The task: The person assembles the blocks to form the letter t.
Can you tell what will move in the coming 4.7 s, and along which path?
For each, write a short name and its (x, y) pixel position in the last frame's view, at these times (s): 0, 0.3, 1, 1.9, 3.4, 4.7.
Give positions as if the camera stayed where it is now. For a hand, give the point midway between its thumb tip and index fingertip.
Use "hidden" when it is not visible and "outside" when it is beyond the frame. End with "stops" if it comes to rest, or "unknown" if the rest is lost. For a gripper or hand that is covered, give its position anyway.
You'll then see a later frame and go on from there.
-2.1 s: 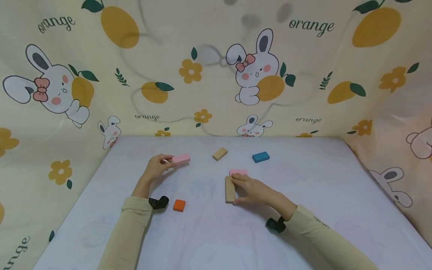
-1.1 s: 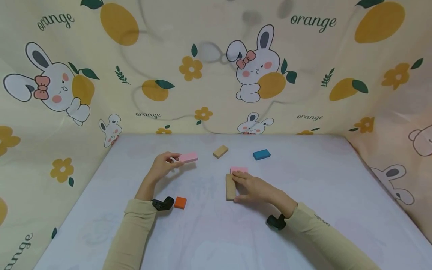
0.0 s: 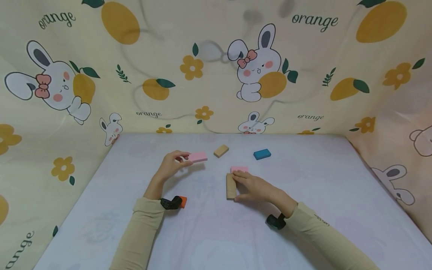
pink rectangular block: (198, 157) (201, 158) (207, 159) (213, 161) (220, 164) (223, 167)
left hand: (195, 159) (198, 159) (205, 160) (210, 162) (218, 165) (220, 167)

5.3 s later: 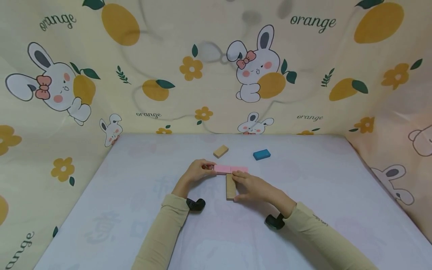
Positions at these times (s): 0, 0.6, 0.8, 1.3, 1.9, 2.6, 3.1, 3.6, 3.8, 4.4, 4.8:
left hand: (220, 169) (220, 170) (220, 170) (220, 169) (216, 163) (215, 157) (217, 153) (220, 151) stops

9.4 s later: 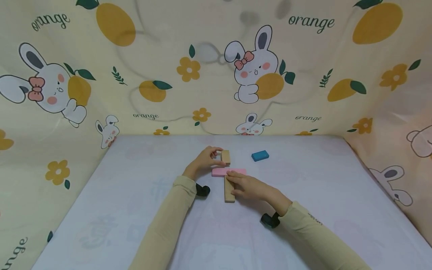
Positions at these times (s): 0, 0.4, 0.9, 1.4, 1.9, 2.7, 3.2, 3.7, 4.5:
left hand: (228, 158) (230, 159) (230, 160) (231, 161) (231, 161) (231, 160) (230, 160) (230, 160) (223, 171)

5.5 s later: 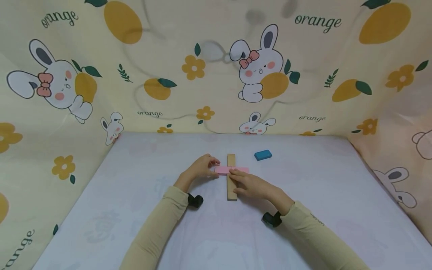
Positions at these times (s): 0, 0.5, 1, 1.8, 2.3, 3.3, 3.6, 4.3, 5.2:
orange square block: hidden hidden hidden hidden hidden (181, 201) (182, 200) (182, 200) (190, 197)
left hand: (223, 170) (226, 172) (231, 178) (230, 184) (213, 189) (189, 199) (185, 200) (183, 201) (190, 199)

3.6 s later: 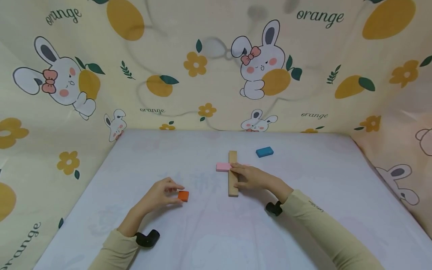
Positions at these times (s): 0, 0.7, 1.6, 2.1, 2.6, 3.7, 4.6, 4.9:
orange square block: (184, 196) (183, 196) (191, 193) (201, 193) (205, 192) (218, 194) (226, 198) (228, 198)
left hand: (187, 196) (185, 197) (191, 195) (202, 194) (206, 193) (219, 196) (228, 200) (230, 200)

